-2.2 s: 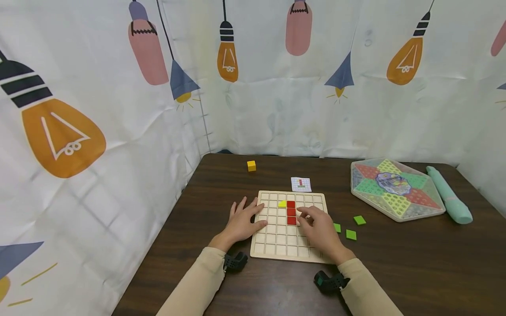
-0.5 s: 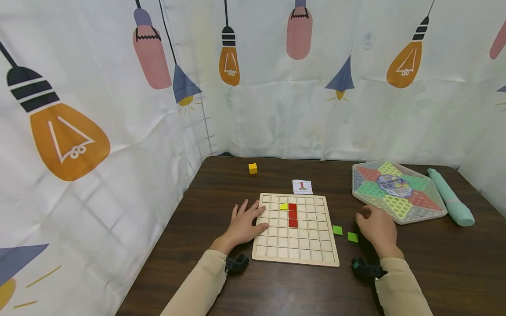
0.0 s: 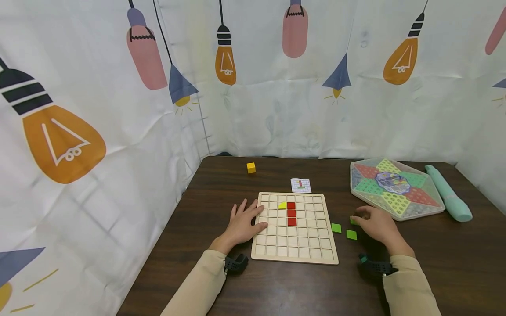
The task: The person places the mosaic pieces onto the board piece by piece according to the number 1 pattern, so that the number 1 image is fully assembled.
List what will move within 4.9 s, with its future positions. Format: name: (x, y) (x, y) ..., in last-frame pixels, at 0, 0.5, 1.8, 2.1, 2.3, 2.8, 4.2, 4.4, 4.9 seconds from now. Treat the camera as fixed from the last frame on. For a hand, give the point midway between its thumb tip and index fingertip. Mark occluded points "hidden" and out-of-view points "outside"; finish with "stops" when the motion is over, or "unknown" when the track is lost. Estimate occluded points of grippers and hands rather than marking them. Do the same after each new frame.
green square mosaic tile: (353, 219) (353, 220) (342, 215) (335, 215) (331, 215) (312, 217) (283, 229) stops
right hand: (349, 218) (348, 224) (339, 219) (331, 219) (327, 219) (307, 222) (277, 234) stops

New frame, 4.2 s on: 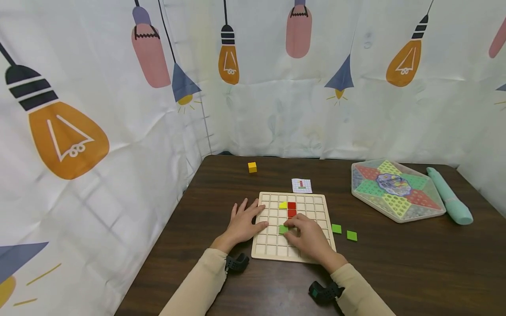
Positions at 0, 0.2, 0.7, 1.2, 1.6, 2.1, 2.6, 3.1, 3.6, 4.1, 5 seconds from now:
green square mosaic tile: (337, 228) (337, 228) (337, 228) (337, 228) (337, 228) (337, 228) (337, 228) (336, 228) (336, 226) (337, 224) (321, 223)
right hand: (277, 233) (277, 233) (276, 233) (276, 231) (288, 223) (322, 214) (337, 225) (333, 231) (332, 231) (333, 228) (317, 227)

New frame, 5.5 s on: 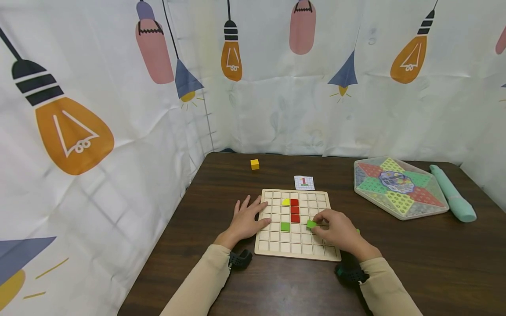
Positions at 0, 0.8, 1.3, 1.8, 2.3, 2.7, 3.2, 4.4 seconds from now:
green square mosaic tile: (311, 225) (301, 226) (296, 227) stops
right hand: (306, 228) (295, 230) (291, 231) (290, 232) (292, 229) (301, 222) (324, 212) (351, 230)

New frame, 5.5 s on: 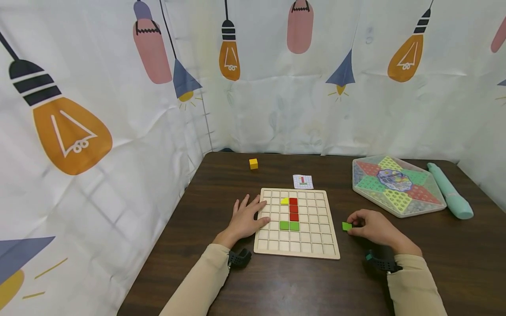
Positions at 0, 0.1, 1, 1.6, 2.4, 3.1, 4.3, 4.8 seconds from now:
green square mosaic tile: (347, 226) (346, 225) (338, 216) (320, 220) (310, 223) (304, 226) stops
right hand: (343, 231) (342, 230) (332, 218) (314, 224) (303, 226) (298, 229) (298, 227) (305, 217)

